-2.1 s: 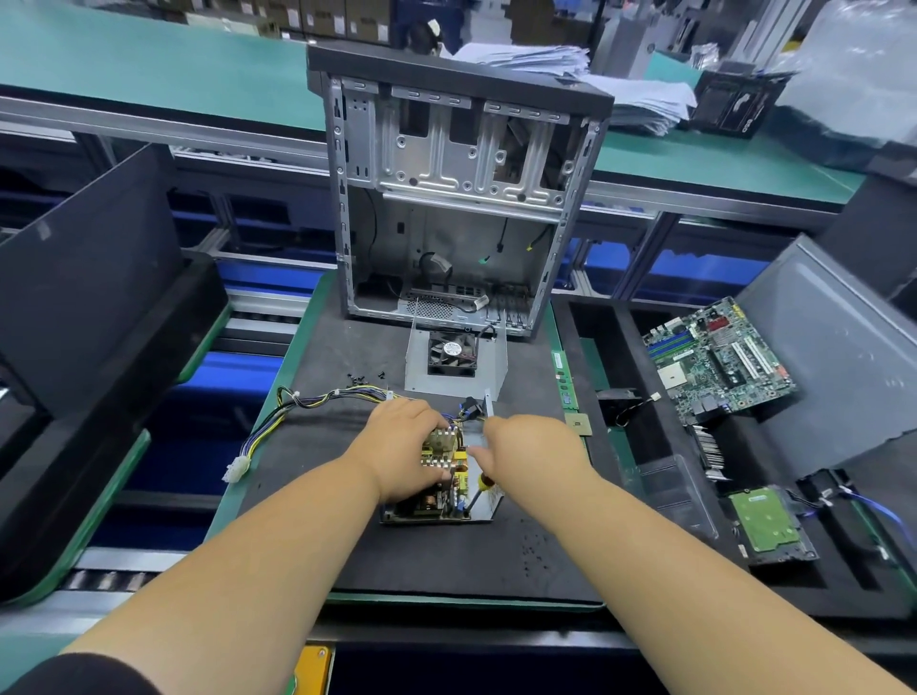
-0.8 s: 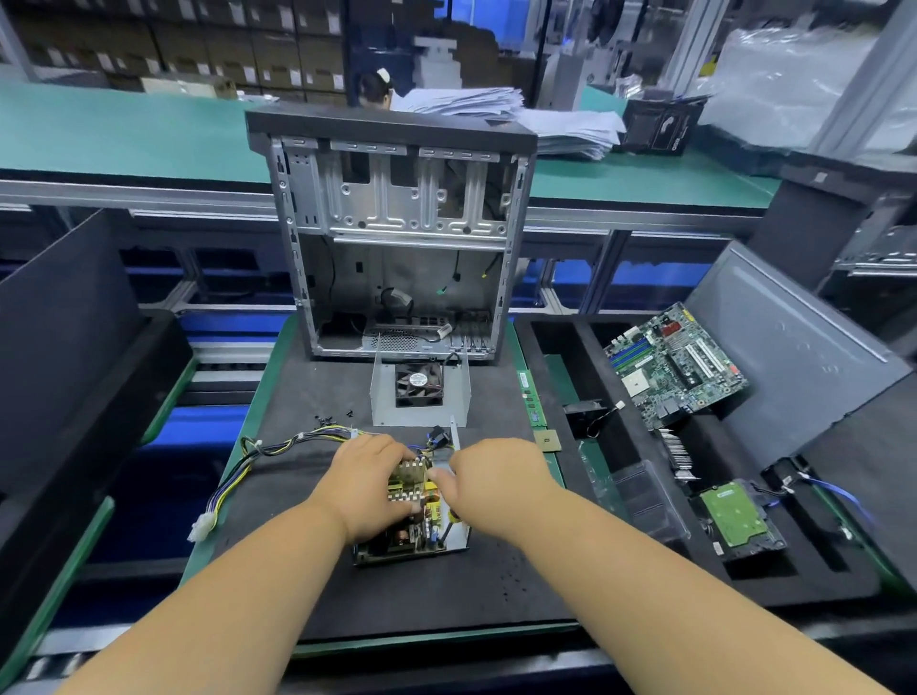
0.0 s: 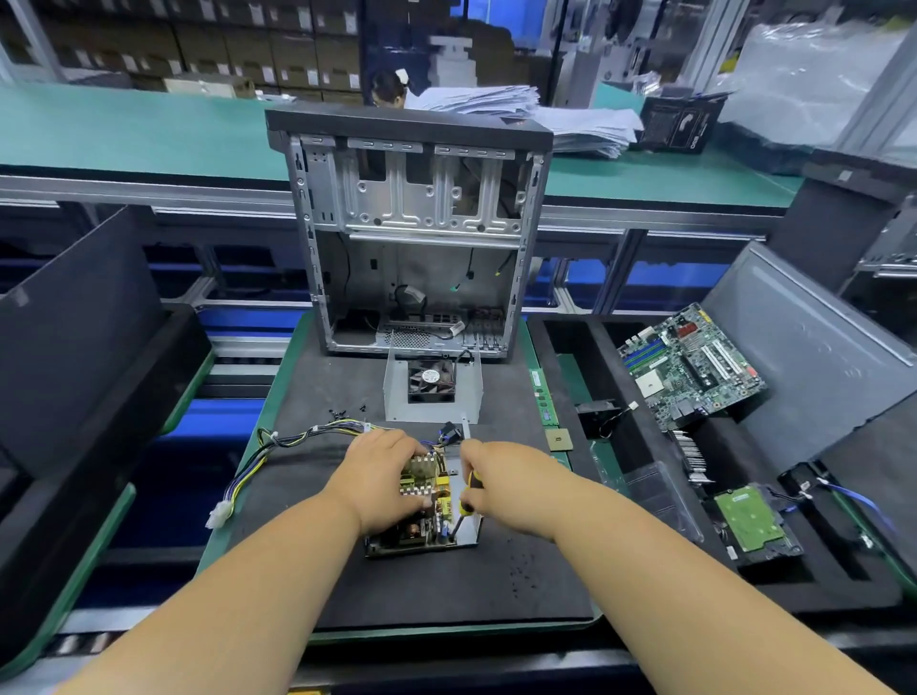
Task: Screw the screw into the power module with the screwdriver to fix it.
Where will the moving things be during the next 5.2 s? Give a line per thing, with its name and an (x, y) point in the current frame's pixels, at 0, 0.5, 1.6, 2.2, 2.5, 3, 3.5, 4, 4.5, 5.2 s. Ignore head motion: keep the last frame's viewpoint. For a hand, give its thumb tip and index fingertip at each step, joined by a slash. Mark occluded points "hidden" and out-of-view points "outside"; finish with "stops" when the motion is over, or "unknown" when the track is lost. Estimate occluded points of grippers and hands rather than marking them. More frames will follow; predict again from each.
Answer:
yellow and black screwdriver: (467, 506) (458, 509) (458, 505) (460, 506) (462, 503) (463, 505) (455, 505) (496, 424) (434, 373) (341, 373)
left hand: (432, 495)/(427, 446) (432, 498)/(426, 448) (433, 496)/(427, 445) (433, 496)/(427, 445) (432, 497)/(426, 446) (432, 496)/(426, 446) (433, 496)/(426, 446) (431, 449)/(421, 415) (334, 401)/(338, 382) (281, 379)/(288, 373)
right hand: (465, 491)/(473, 476) (460, 489)/(461, 477) (458, 475)/(458, 461) (444, 475)/(479, 475) (467, 478)/(463, 461) (461, 485)/(469, 474) (443, 470)/(468, 462) (500, 401)/(514, 409) (446, 367)/(445, 369) (346, 371)/(342, 370)

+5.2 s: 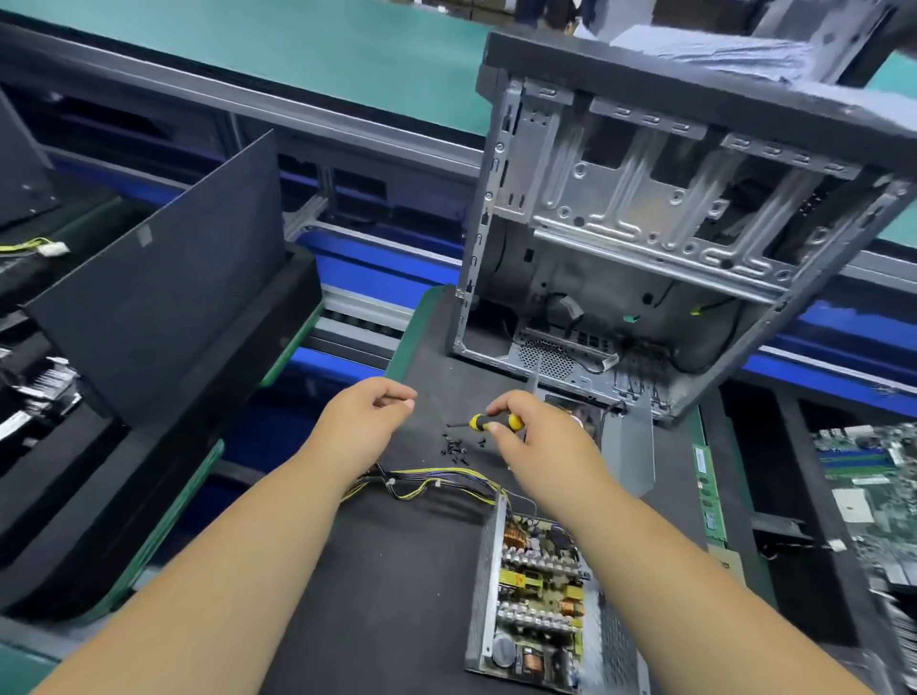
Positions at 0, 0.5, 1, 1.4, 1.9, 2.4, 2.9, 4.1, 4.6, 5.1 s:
yellow and black screwdriver: (486, 421) (481, 410) (485, 378) (490, 376) (505, 374) (513, 382) (649, 453) outside outside outside
small black screw: hidden (442, 411) (422, 381) (422, 378) (436, 375) (439, 381) (531, 443) hidden hidden hidden
left hand: (407, 401)/(417, 395) (402, 401)/(411, 397) (410, 380)/(432, 377) (414, 385)/(427, 377) (429, 381)/(437, 374) (433, 384)/(441, 380) (508, 435)/(524, 433) (449, 689)/(469, 633) (483, 683)/(470, 633) (479, 672)/(468, 639)
right hand: (492, 421)/(488, 418) (490, 412)/(482, 406) (521, 371)/(505, 364) (525, 370)/(509, 363) (542, 367)/(524, 360) (549, 380)/(528, 371) (690, 436)/(689, 436) outside (529, 692)/(541, 675) (487, 658)/(528, 668)

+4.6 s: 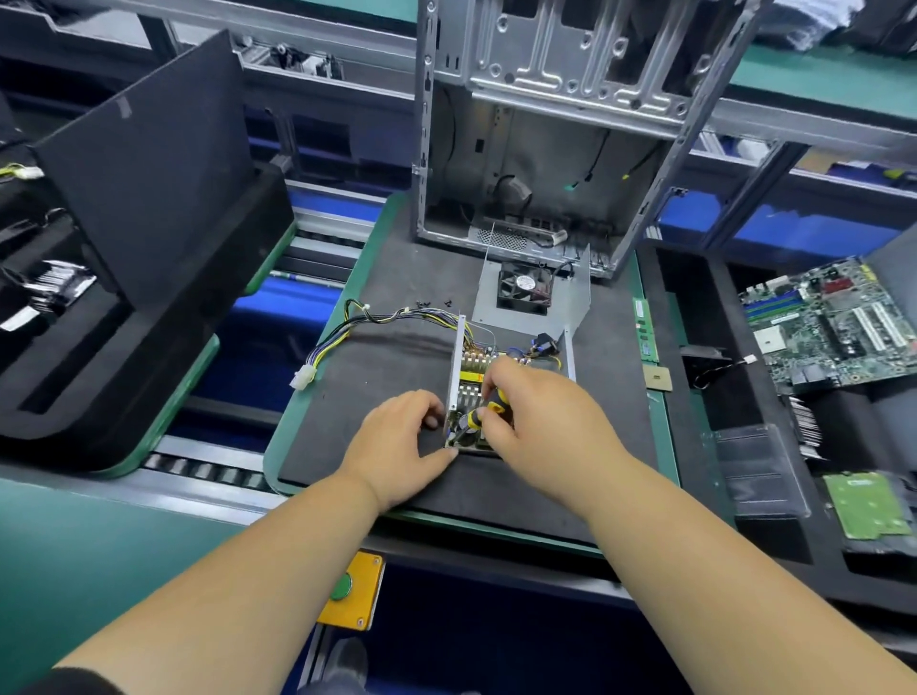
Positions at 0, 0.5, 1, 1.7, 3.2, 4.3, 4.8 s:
yellow and black screwdriver: (481, 414) (460, 426) (462, 419) stops
right hand: (478, 402)/(488, 394) (447, 392)/(478, 390) (452, 380)/(482, 372) (476, 404)/(472, 388) (459, 386)/(487, 393) (462, 363)/(507, 390) (478, 411)/(481, 387)

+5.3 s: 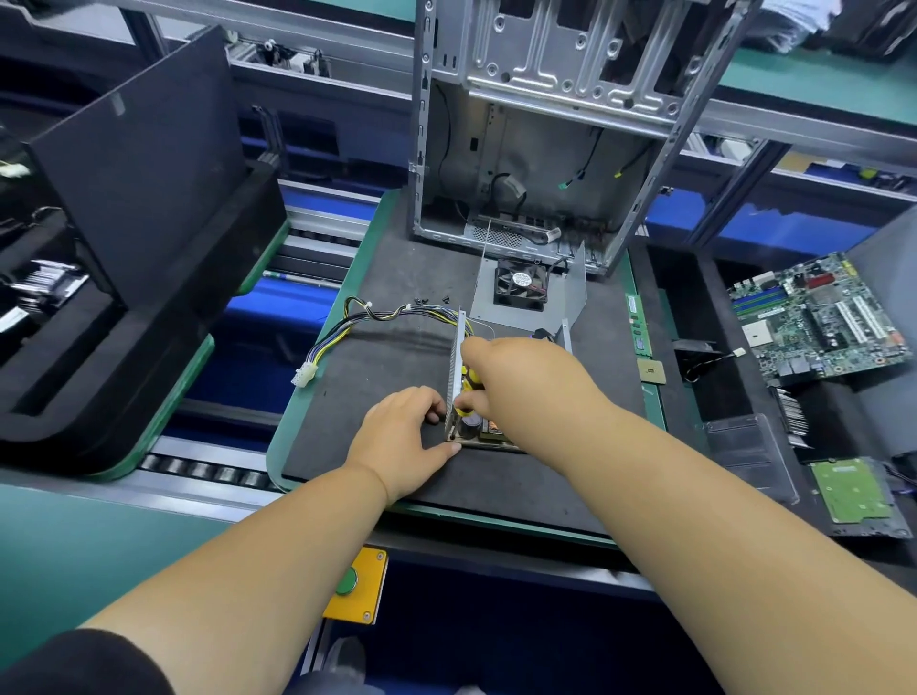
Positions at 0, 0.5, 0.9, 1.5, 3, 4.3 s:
yellow and black screwdriver: (466, 406) (472, 402) (475, 396) (623, 324) (370, 300) (570, 316)
open power module with cable bundle: (464, 377) (464, 377) (464, 377) (532, 396) (438, 429) (535, 406)
left hand: (457, 447)/(441, 417) (458, 447)/(441, 417) (447, 450)/(444, 416) (470, 374)/(459, 356) (368, 393)/(375, 382) (451, 343)/(434, 370)
right hand: (458, 388)/(485, 369) (484, 394)/(490, 380) (472, 385)/(489, 375) (646, 343)/(636, 342) (365, 345)/(389, 336) (561, 357)/(591, 331)

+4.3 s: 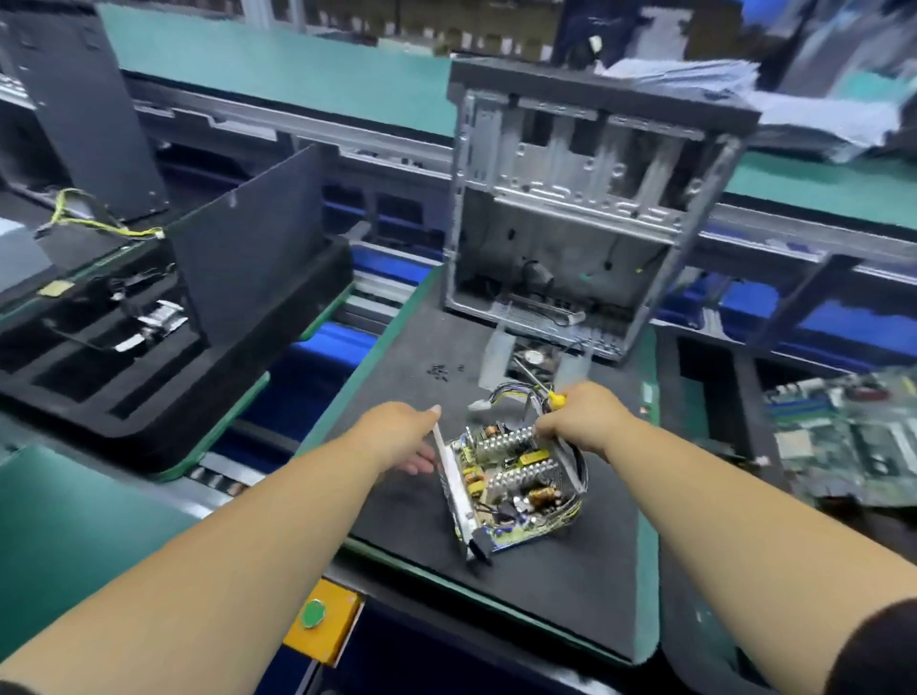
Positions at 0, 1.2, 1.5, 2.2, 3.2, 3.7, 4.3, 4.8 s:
yellow and black screwdriver: (555, 398) (597, 351) (514, 323) (481, 337) (490, 300) (566, 346) (723, 452) (769, 492)
open power module with cable bundle: (512, 480) (534, 474) stops
small black screw: hidden hidden hidden (450, 322) (435, 311) (499, 347) (611, 420) (643, 450)
left hand: (438, 408)/(426, 431) (418, 358)/(436, 353) (408, 374)/(415, 365) (428, 368)/(430, 367) (439, 318)/(439, 318) (498, 346)/(499, 353) (596, 415)/(608, 427) (628, 442)/(628, 457)
right hand: (544, 436)/(571, 416) (595, 363)/(611, 359) (517, 327)/(522, 320) (488, 343)/(488, 335) (505, 288)/(505, 293) (581, 343)/(581, 341) (754, 449)/(753, 460) (789, 499)/(798, 500)

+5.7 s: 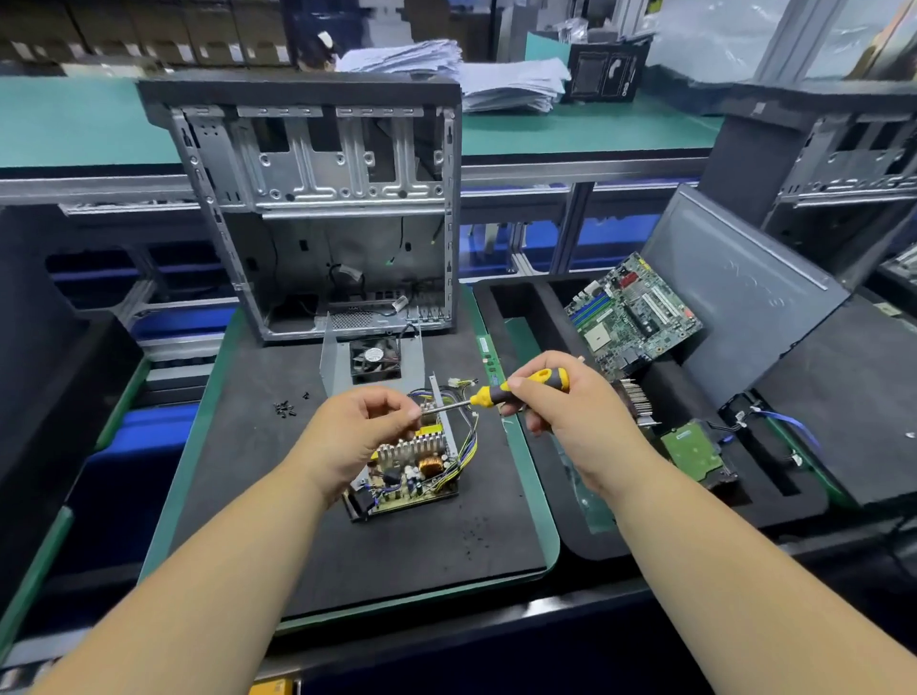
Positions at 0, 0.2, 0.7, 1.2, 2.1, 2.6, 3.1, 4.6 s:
yellow and black screwdriver: (497, 394) (497, 405) (518, 440) (502, 425) (495, 425) (496, 428) (502, 425) (464, 467)
small black screw: (421, 413) (428, 419) (455, 461) (433, 442) (428, 440) (435, 447) (430, 439) hidden
left hand: (418, 414)/(418, 416) (421, 412)/(433, 408) (441, 491)/(438, 420) (436, 452)/(434, 445) (436, 451)/(427, 443) (438, 460)/(430, 453) (431, 458)/(438, 430) (435, 470)/(427, 439)
right hand: (514, 382)/(516, 386) (514, 392)/(515, 402) (537, 425)/(537, 433) (519, 409)/(523, 418) (516, 414)/(513, 419) (508, 420)/(504, 417) (520, 415)/(517, 414) (464, 466)/(468, 461)

